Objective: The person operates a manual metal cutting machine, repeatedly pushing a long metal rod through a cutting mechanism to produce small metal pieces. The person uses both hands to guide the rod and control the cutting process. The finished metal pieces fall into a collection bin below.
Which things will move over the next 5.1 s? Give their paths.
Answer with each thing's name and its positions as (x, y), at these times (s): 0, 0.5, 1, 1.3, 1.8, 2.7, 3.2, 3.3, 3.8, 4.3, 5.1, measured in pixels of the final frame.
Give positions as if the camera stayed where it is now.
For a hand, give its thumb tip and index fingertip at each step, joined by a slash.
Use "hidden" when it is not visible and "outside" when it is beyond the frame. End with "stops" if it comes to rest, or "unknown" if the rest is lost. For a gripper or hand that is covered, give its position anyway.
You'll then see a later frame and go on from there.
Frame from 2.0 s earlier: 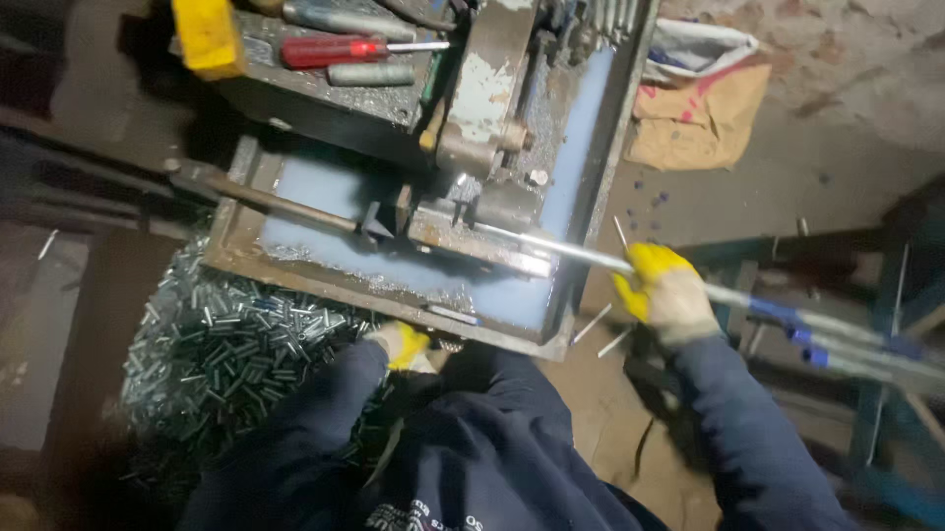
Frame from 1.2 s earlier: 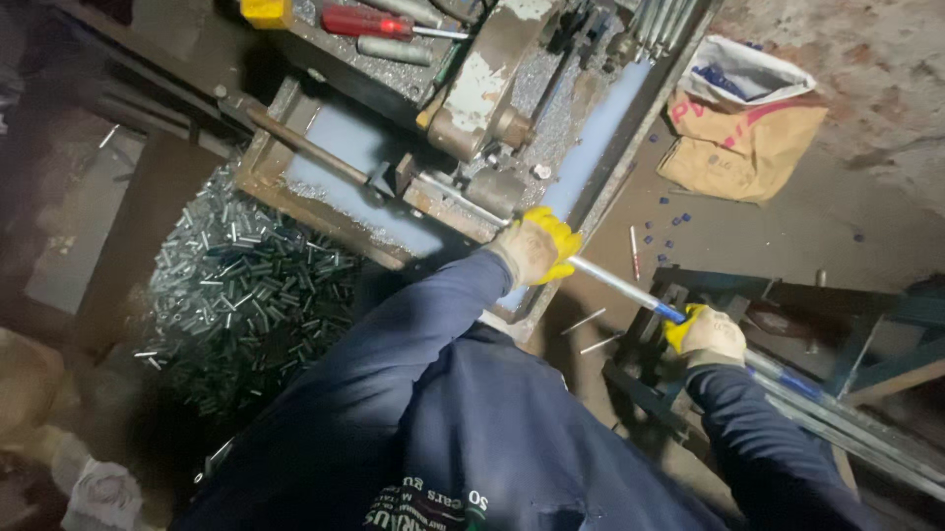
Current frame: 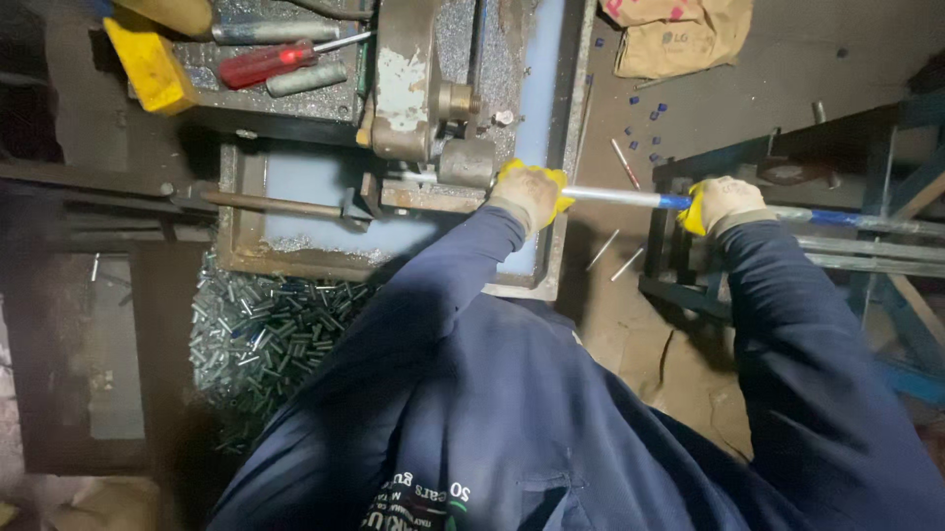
right hand: (693, 203)/(692, 199) (653, 207)/(671, 200) (656, 213)/(670, 198) (655, 205)/(671, 196) (688, 224)/(702, 211) (686, 202)/(693, 196) (658, 223)/(665, 213) (671, 213)/(674, 207) (670, 205)/(680, 187) (689, 223)/(707, 217) (686, 211)/(699, 205)

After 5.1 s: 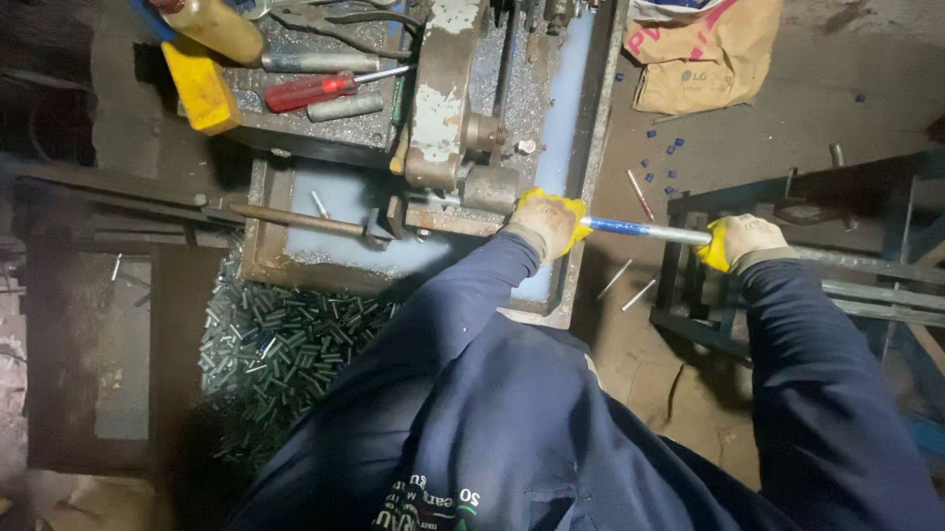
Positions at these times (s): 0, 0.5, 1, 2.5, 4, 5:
right hand: (700, 250)/(713, 244) (687, 247)/(701, 248) (694, 246)/(708, 238) (709, 254)/(723, 232) (756, 261)/(766, 257) (723, 253)/(733, 235)

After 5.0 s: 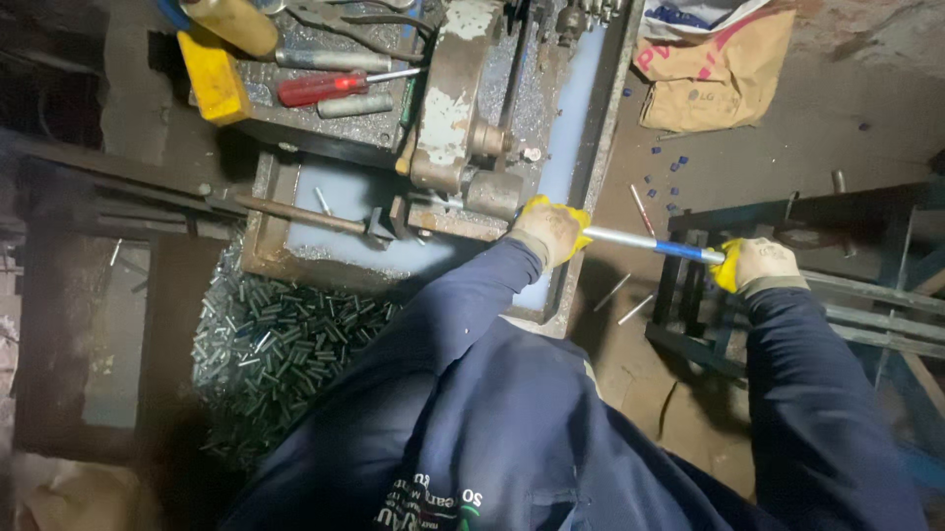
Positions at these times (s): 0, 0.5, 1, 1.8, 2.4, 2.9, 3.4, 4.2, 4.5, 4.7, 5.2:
right hand: (717, 272)/(728, 255) (713, 265)/(722, 271) (706, 275)/(724, 260) (737, 292)/(754, 284) (720, 285)/(743, 277) (729, 272)/(739, 272) (693, 267)/(720, 247) (701, 265)/(718, 265) (738, 275)/(753, 264) (754, 288)/(765, 280) (731, 274)/(745, 266)

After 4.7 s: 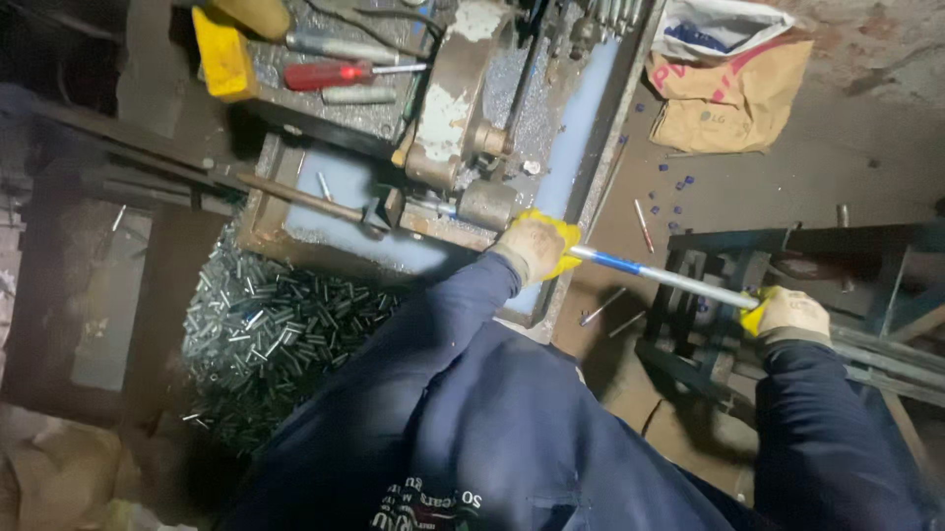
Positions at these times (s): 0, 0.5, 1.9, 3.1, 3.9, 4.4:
left hand: (579, 261)/(565, 246) (580, 254)/(570, 242) (591, 253)/(573, 242) (591, 254)/(579, 243) (582, 264)/(567, 249) (598, 251)/(578, 242)
right hand: (744, 317)/(756, 310) (722, 300)/(737, 293) (709, 294)/(727, 283) (731, 305)/(747, 298) (704, 303)/(724, 298) (718, 301)/(744, 290)

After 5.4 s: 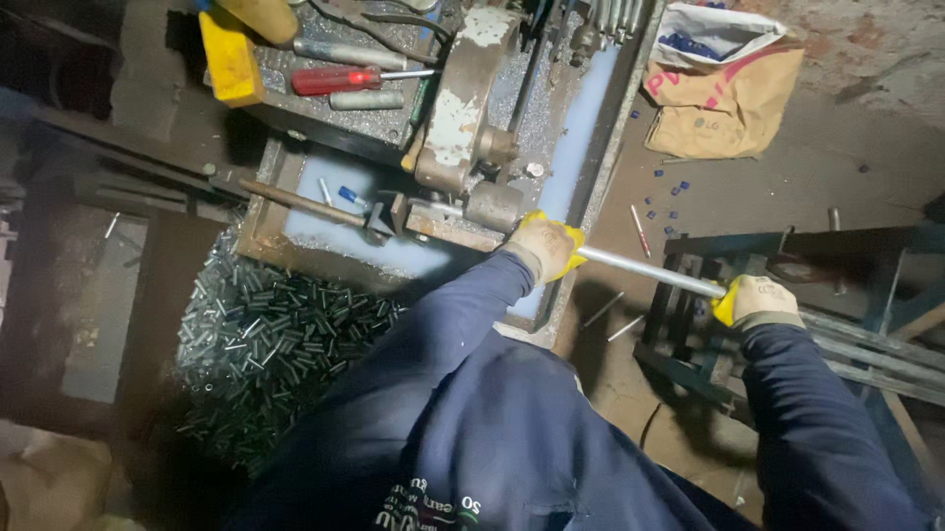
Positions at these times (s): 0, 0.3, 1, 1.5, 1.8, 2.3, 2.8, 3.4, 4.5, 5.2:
right hand: (716, 307)/(735, 302) (720, 307)/(738, 296) (700, 305)/(726, 292) (715, 298)/(733, 294) (717, 293)/(735, 282) (722, 309)/(738, 297) (724, 303)/(739, 302) (698, 277)/(720, 294) (748, 327)/(765, 303) (730, 305)/(740, 300)

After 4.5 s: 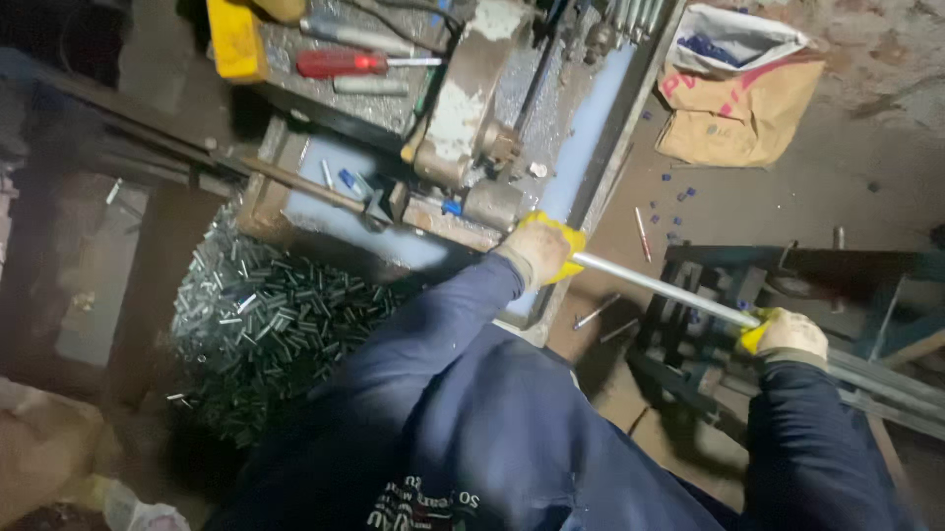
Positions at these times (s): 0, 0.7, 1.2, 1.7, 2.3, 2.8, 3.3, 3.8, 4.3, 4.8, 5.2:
right hand: (741, 345)/(760, 322) (725, 321)/(735, 316) (696, 306)/(737, 300) (716, 322)/(735, 315) (755, 328)/(775, 316) (716, 321)/(742, 317) (723, 319)/(736, 313) (702, 292)/(724, 306) (719, 318)/(740, 310) (761, 324)/(777, 312) (710, 322)/(738, 318)

